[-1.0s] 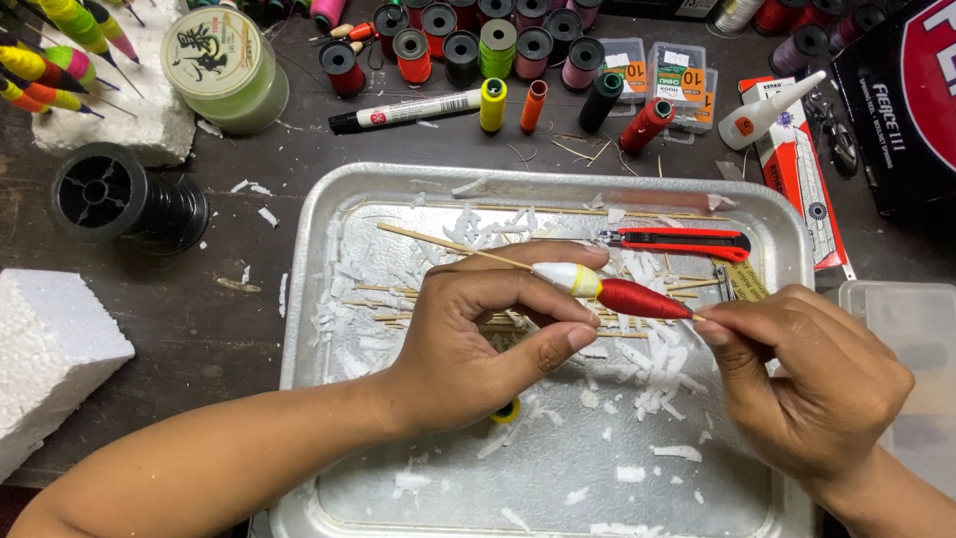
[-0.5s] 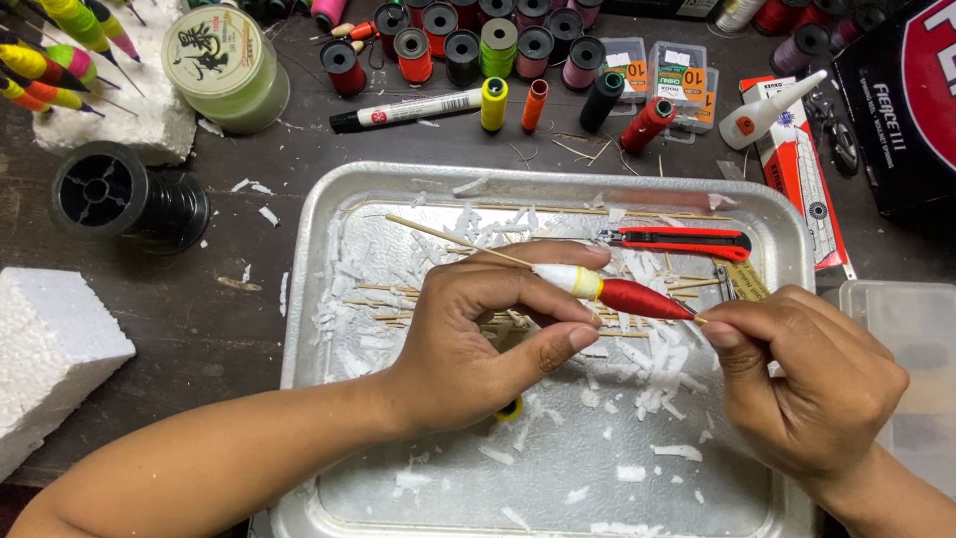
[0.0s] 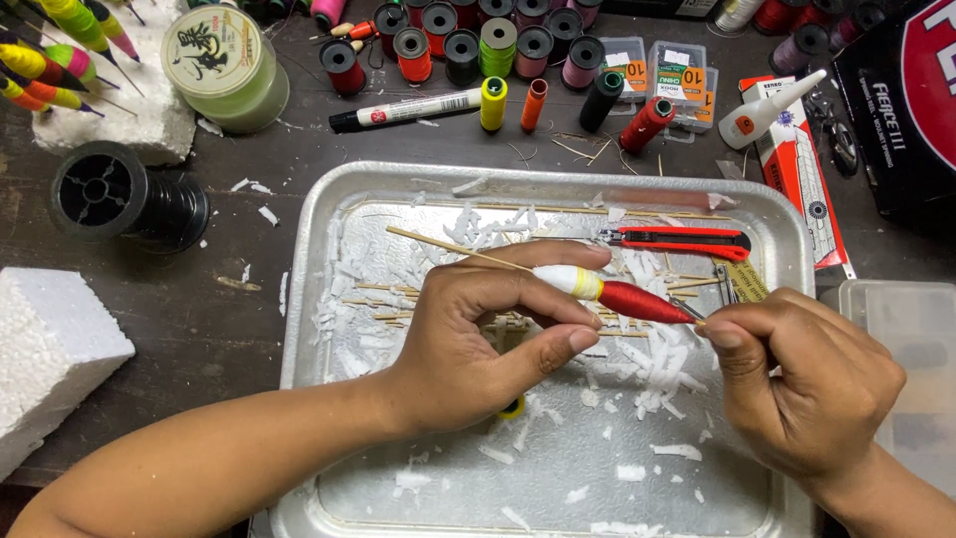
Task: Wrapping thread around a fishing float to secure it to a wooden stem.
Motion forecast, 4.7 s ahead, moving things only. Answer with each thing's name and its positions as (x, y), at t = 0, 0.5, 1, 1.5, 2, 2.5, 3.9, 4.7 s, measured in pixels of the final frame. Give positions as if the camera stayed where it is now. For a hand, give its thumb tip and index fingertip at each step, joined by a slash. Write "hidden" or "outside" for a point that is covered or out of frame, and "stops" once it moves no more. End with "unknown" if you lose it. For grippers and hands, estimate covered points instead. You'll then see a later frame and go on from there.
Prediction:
right hand: (725, 323)/(717, 336) (706, 328)/(714, 314) (706, 317)/(709, 322) (710, 317)/(712, 323) (714, 320)/(713, 337) (710, 321)/(706, 322) (708, 310)/(716, 311) (713, 315)/(714, 319)

